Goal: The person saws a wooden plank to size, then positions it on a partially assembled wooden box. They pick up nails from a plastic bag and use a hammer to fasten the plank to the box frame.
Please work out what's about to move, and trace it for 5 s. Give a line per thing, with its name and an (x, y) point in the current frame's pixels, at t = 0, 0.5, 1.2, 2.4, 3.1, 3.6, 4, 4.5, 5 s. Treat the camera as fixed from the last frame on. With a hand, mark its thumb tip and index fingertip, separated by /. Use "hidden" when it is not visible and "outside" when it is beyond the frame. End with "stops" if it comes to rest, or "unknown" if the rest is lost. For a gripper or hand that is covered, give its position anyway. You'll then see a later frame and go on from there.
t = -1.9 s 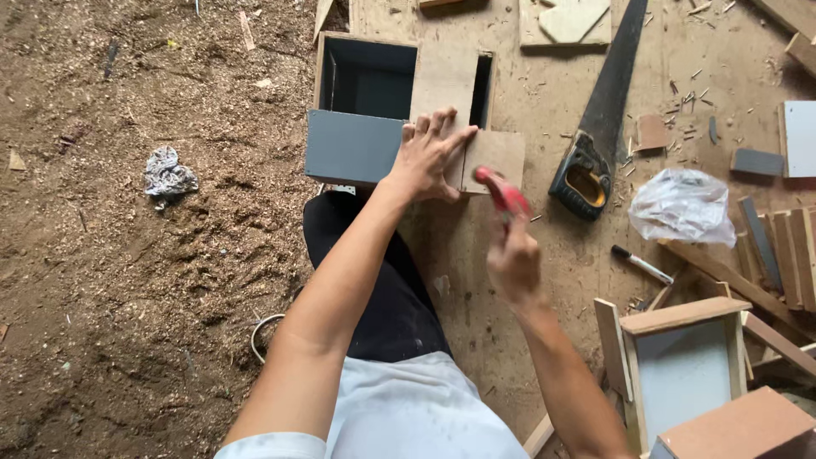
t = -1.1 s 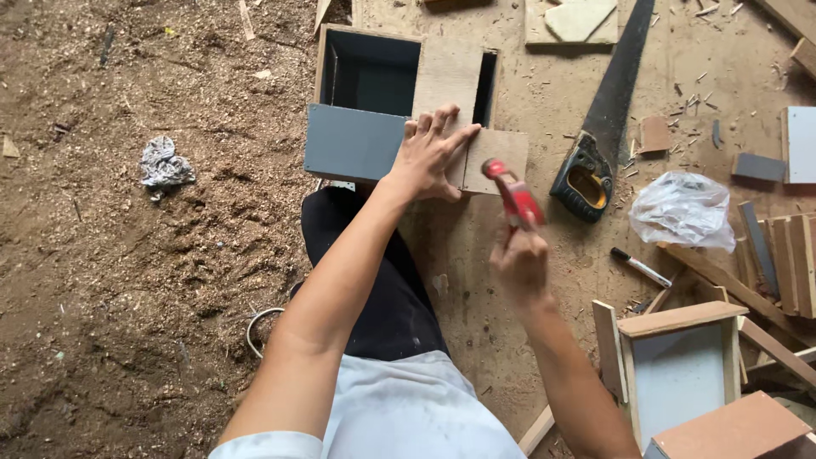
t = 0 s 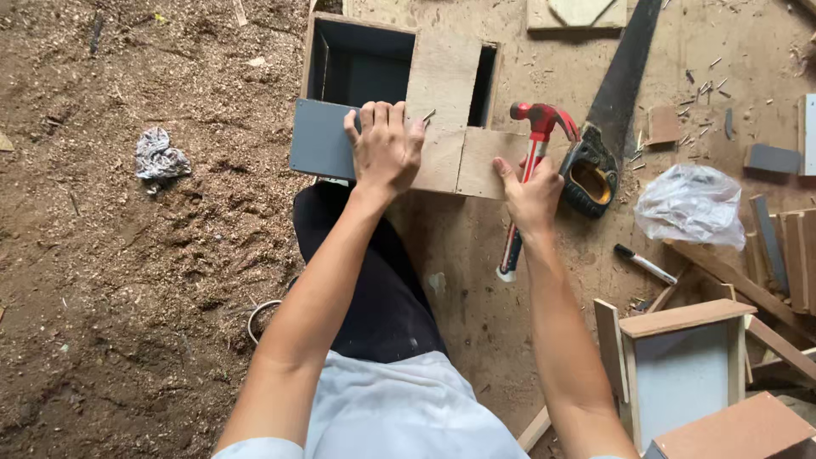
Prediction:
red claw hammer: (530, 163) (521, 188) (519, 197) (514, 199) (514, 198) (515, 196) (518, 201) (522, 204) (518, 210)
wooden box with gray panels: (394, 107) (397, 113) (396, 123) (395, 129) stops
small plywood plank: (491, 163) (485, 182) (483, 190) stops
small metal nail: (428, 116) (428, 116) (428, 124) (495, 154) (497, 154) (495, 156) (491, 158) (478, 139) (484, 153)
left hand: (417, 122)/(399, 105) (416, 130)/(405, 115) (429, 143)/(422, 140) (482, 165)/(488, 155) (486, 163)/(492, 153) (486, 165)/(487, 158) (482, 162)/(484, 155) (471, 144)/(473, 139) (474, 160)/(477, 153)
right hand: (496, 158)/(523, 167) (491, 179)/(513, 191) (489, 188)/(510, 198) (484, 189)/(507, 197) (485, 188)/(505, 198) (485, 187)/(507, 197) (486, 192)/(509, 202) (490, 197)/(508, 207) (487, 203)/(504, 216)

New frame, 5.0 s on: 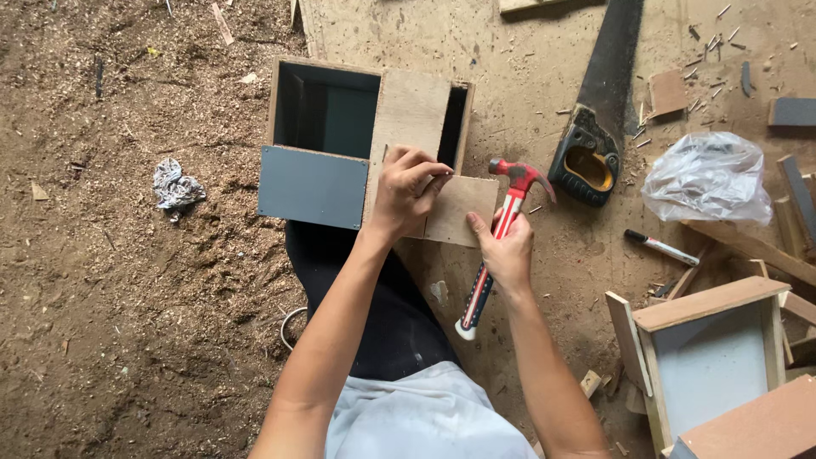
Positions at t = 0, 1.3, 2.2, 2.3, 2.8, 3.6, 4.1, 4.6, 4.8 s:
red claw hammer: (506, 219) (487, 223) (509, 233) (503, 232) (501, 229) (507, 230) (487, 226) (500, 221) (489, 221)
small plywood plank: (460, 210) (449, 230) stops
small metal nail: (451, 175) (445, 192) (448, 198) stops
left hand: (446, 177)/(448, 171) (447, 192)/(453, 185) (452, 199)/(453, 183) (455, 206)/(452, 180) (456, 210)/(448, 162) (413, 188)/(428, 163) (409, 188)/(426, 167) stops
right hand: (471, 216)/(493, 226) (475, 227)/(492, 239) (492, 236)/(501, 232) (492, 236)/(501, 236) (486, 233)/(497, 241) stops

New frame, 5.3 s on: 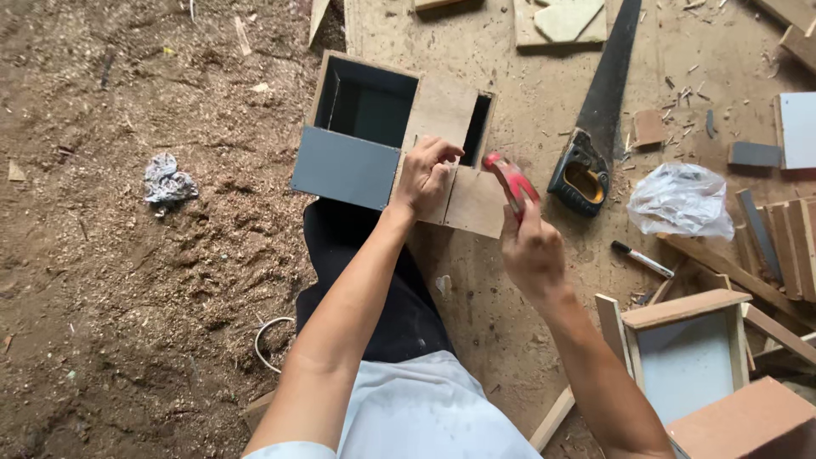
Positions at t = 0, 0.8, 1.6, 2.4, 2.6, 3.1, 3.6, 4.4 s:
left hand: (443, 165)/(457, 154) (445, 166)/(458, 156) (444, 165)/(459, 155) (444, 163)/(459, 154) (446, 164)/(459, 155) (445, 165)/(457, 155) (469, 198)/(464, 157) (454, 227)/(447, 190)

